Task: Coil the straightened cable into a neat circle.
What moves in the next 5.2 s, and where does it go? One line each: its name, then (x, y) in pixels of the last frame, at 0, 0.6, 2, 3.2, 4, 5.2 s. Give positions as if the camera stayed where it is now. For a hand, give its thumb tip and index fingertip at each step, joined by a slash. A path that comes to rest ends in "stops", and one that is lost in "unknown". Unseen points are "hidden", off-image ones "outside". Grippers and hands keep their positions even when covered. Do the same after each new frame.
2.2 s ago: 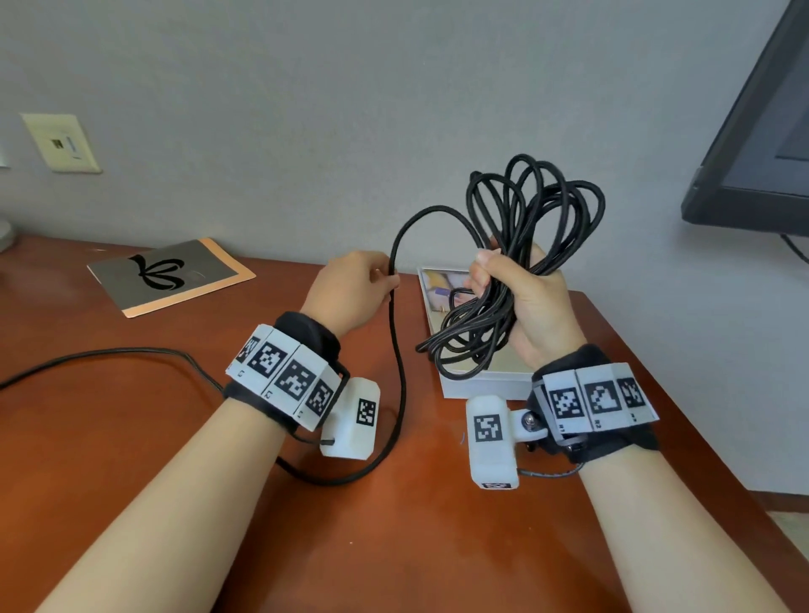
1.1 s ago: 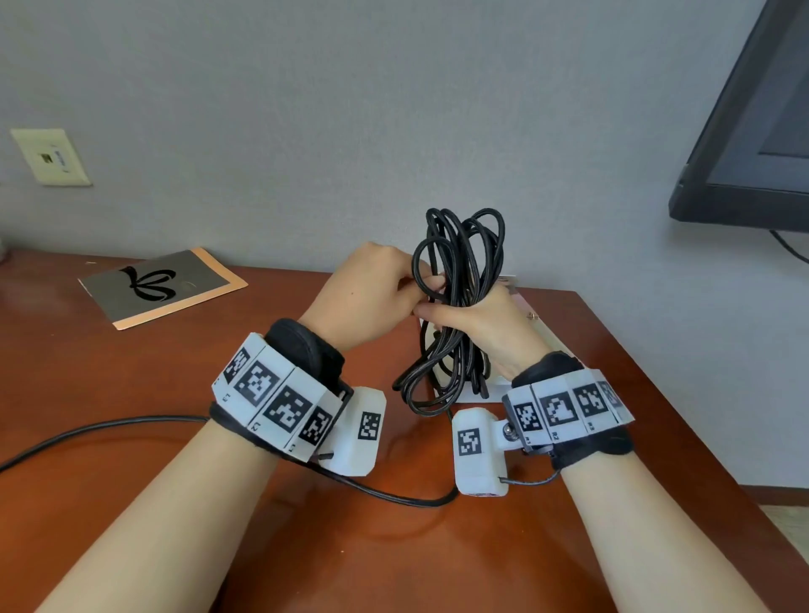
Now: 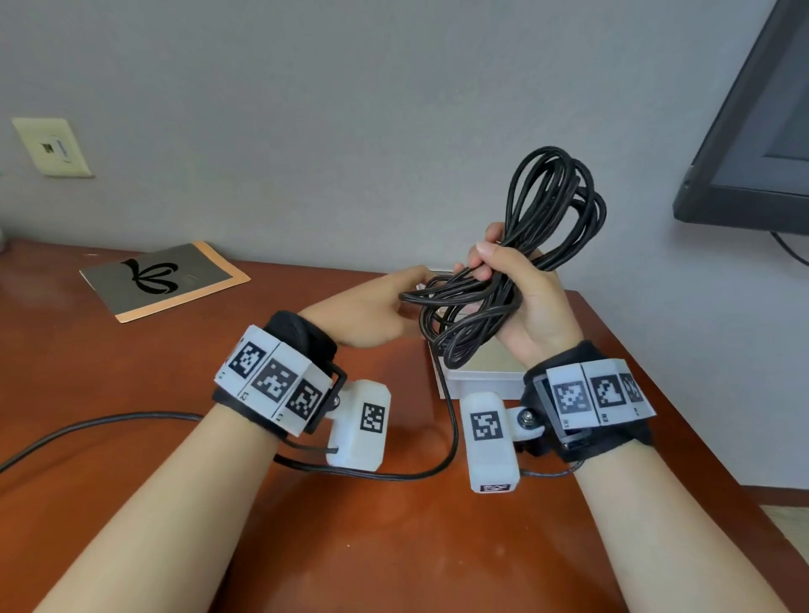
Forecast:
long black cable: (516, 255) (535, 252) (505, 287) (499, 272) (537, 275) (471, 289)
left hand: (432, 327)/(450, 298) (419, 317)/(416, 331) (448, 281)/(462, 230) (365, 237)/(398, 217) (398, 248)/(413, 252) (444, 259)/(448, 263)
right hand: (477, 245)/(488, 237) (499, 239)/(514, 234) (481, 267)/(479, 282) (461, 277)/(467, 286) (503, 262)/(507, 261) (435, 291)/(445, 291)

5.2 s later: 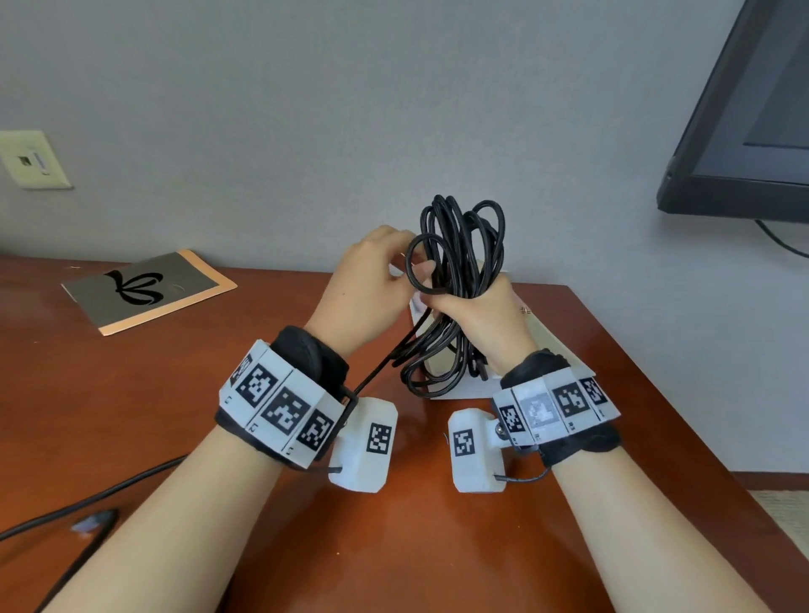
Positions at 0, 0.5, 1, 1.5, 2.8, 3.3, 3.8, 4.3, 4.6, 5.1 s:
long black cable: (455, 288) (477, 273) (511, 251) (519, 256) (455, 286) (458, 287) (449, 290) (466, 277) (476, 271) (462, 278)
left hand: (426, 259)/(430, 263) (418, 281)/(419, 278) (407, 329)/(410, 331) (385, 291)/(404, 295) (431, 307)/(435, 238) (377, 219)/(367, 251) (409, 245)/(391, 278) (343, 231)/(336, 244) (349, 230)/(347, 258) (403, 268)/(394, 296)
right hand: (419, 291)/(429, 292) (437, 277)/(445, 275) (474, 250)/(474, 255) (484, 256)/(489, 267) (420, 293)/(420, 276) (420, 298)/(428, 292) (416, 302)/(413, 302) (431, 284)/(433, 292) (440, 276)/(454, 290) (424, 280)/(441, 300)

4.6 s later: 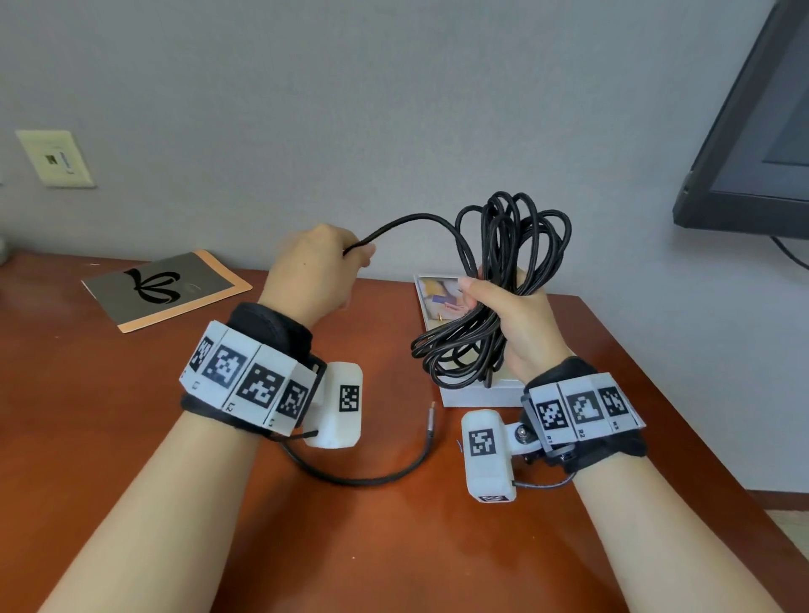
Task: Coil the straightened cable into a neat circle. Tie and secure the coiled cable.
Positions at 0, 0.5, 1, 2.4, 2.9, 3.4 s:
long black cable: (496, 281) (481, 287) (472, 290) (307, 332) (342, 328) (253, 239)
left hand: (371, 237)/(367, 264) (423, 276)/(412, 303) (437, 290)/(440, 317) (377, 297)/(454, 234) (392, 291)/(408, 280) (262, 216)/(236, 204)
right hand: (459, 284)/(474, 298) (443, 288)/(460, 309) (437, 290)/(448, 310) (266, 167)/(227, 374) (380, 147)/(219, 415) (400, 244)/(359, 304)

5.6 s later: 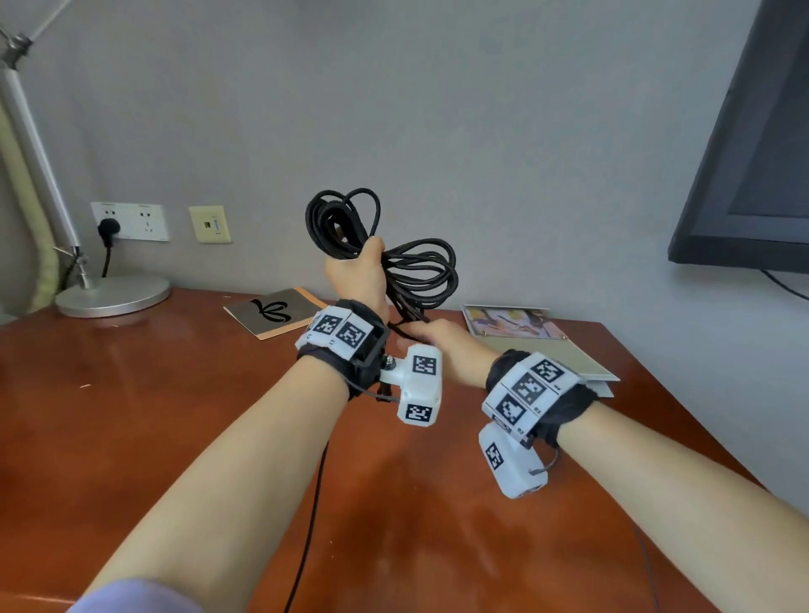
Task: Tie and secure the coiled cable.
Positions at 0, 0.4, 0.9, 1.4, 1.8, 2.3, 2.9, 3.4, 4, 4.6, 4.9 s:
long black cable: (386, 259) (374, 277) (392, 302) (424, 279) (412, 248) (399, 276) (424, 307) (435, 272) (398, 259) (406, 295) (433, 307)
left hand: (380, 247)/(368, 245) (368, 266)/(361, 246) (401, 294)/(401, 292) (437, 253)/(441, 257) (389, 213)/(428, 223) (395, 254)/(360, 234) (437, 279)/(440, 282) (422, 247)/(464, 258) (389, 237)/(352, 232) (426, 274)/(408, 254) (451, 281)/(452, 283)
right hand: (397, 335)/(387, 332) (403, 333)/(408, 350) (443, 272)/(450, 296) (455, 278)/(452, 308) (421, 330)/(421, 323) (427, 332)/(422, 348) (469, 272)/(482, 292) (476, 290)/(465, 302) (420, 337)/(432, 358) (429, 302)/(433, 322) (460, 284)/(457, 294)

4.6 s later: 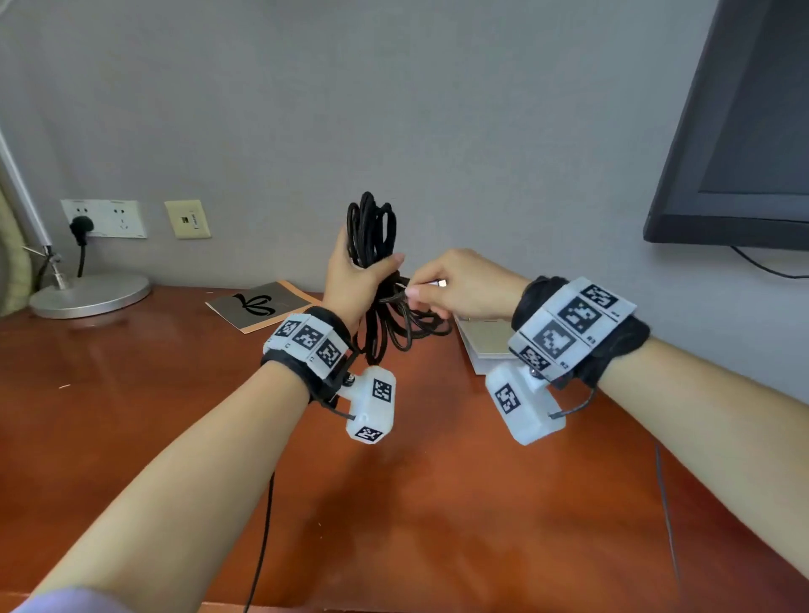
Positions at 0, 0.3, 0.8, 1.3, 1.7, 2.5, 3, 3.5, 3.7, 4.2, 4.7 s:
long black cable: (386, 281) (413, 291) (433, 299) (427, 314) (426, 318) (419, 316) (419, 318) (424, 321) (419, 325) (414, 325) (410, 326)
left hand: (405, 259)/(386, 240) (429, 264)/(431, 267) (443, 304)/(451, 276) (436, 315)/(442, 294) (435, 318)/(440, 299) (438, 322)/(428, 289) (433, 318)/(426, 286) (438, 323)/(428, 287) (437, 330)/(429, 293) (432, 322)/(424, 294) (431, 328)/(432, 305)
right hand: (408, 285)/(413, 306) (438, 267)/(436, 277) (444, 257)/(440, 267) (430, 272)/(443, 279) (424, 271)/(434, 286) (424, 263)/(431, 283) (426, 266)/(433, 286) (430, 281)/(435, 290) (429, 294)/(433, 292) (422, 296)/(427, 289) (421, 327)/(420, 305)

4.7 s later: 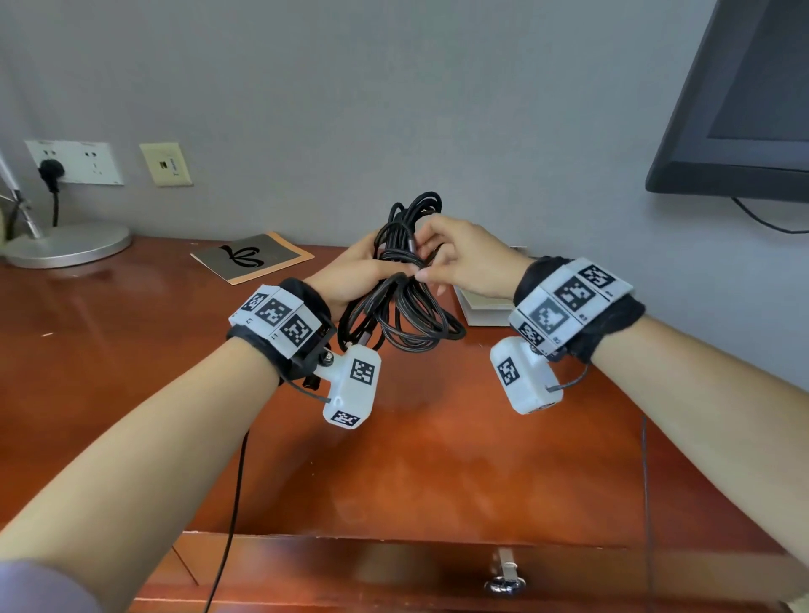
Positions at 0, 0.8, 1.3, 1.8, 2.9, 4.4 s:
left hand: (423, 272)/(424, 249) (394, 197)/(420, 246) (398, 216)/(415, 252) (396, 214)/(420, 238) (430, 289)/(415, 236) (423, 278)/(398, 226)
right hand: (413, 272)/(412, 248) (415, 247)/(410, 245) (411, 240)/(410, 250) (414, 237)/(402, 221) (412, 254)/(418, 264) (410, 246)/(427, 260)

